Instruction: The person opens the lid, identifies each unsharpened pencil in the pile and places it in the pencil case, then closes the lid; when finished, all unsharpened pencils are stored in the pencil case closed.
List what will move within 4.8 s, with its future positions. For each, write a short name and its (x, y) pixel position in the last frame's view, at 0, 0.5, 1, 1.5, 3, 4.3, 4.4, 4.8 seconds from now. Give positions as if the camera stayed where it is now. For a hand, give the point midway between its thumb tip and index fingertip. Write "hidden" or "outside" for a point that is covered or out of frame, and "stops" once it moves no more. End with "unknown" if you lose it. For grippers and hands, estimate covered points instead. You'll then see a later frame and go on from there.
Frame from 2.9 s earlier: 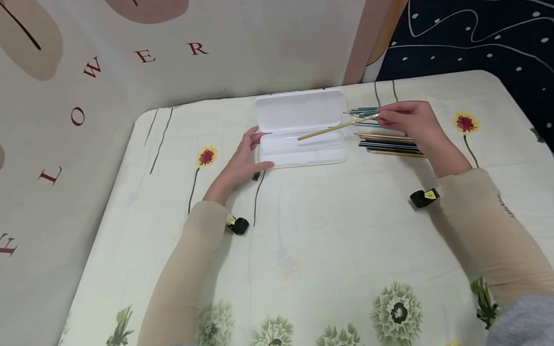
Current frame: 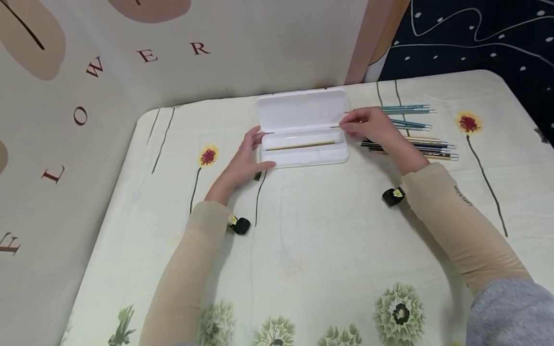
right hand: (334, 124) (343, 121) (356, 120) (371, 118) (430, 123) (440, 141) stops

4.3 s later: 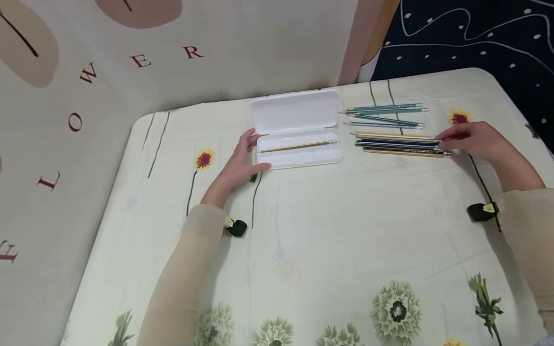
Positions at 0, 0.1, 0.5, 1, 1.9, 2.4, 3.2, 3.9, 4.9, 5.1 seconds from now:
yellow unsharpened pencil: (396, 139) (396, 139) (397, 139) (402, 135) (407, 123) (404, 118) (387, 117) (367, 120) (335, 126) (328, 130)
right hand: (433, 139) (433, 139) (434, 139) (434, 133) (447, 109) (444, 101) (425, 103) (402, 104) (364, 111) (357, 114)

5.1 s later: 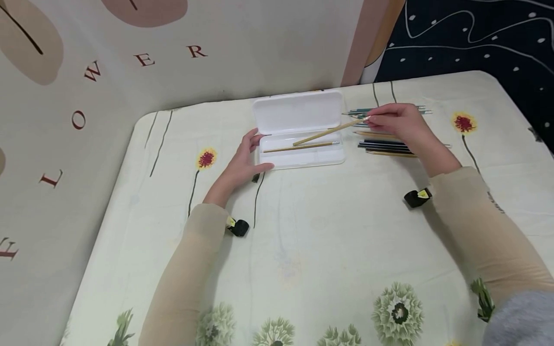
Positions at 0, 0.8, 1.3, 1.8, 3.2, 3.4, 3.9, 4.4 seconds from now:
yellow unsharpened pencil: (332, 131) (310, 137) (304, 139) (300, 142) stops
right hand: (360, 115) (339, 123) (334, 126) (340, 125) (382, 122) (389, 122) (408, 124) (428, 127)

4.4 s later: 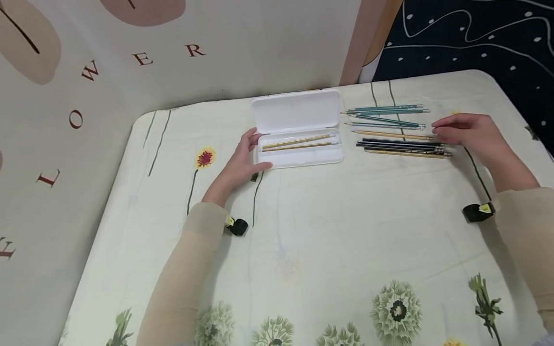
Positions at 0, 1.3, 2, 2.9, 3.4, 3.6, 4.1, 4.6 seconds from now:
black unsharpened pencil: (402, 142) (402, 142) (404, 141) (408, 134) (409, 129) (408, 126) (402, 123) (393, 120)
right hand: (426, 125) (436, 142) (440, 143) (445, 126) (450, 116) (450, 113) (445, 108) (436, 106)

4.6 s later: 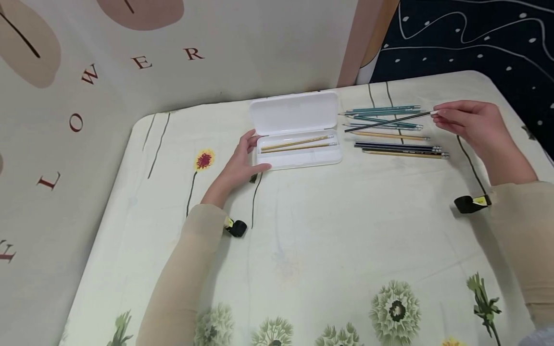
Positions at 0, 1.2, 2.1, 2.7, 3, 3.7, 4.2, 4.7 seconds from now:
black unsharpened pencil: (390, 121) (361, 120) (337, 127) (318, 134) (309, 137) (304, 142) (298, 146) (298, 146)
right hand: (432, 107) (397, 105) (367, 109) (348, 119) (340, 123) (339, 127) (334, 129) (351, 126)

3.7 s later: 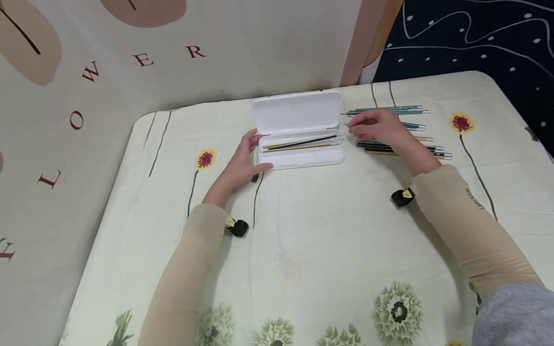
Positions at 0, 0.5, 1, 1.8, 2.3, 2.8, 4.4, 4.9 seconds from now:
right hand: (342, 126) (336, 129) (353, 126) (396, 126) (417, 127) (427, 129) (432, 145) (433, 145)

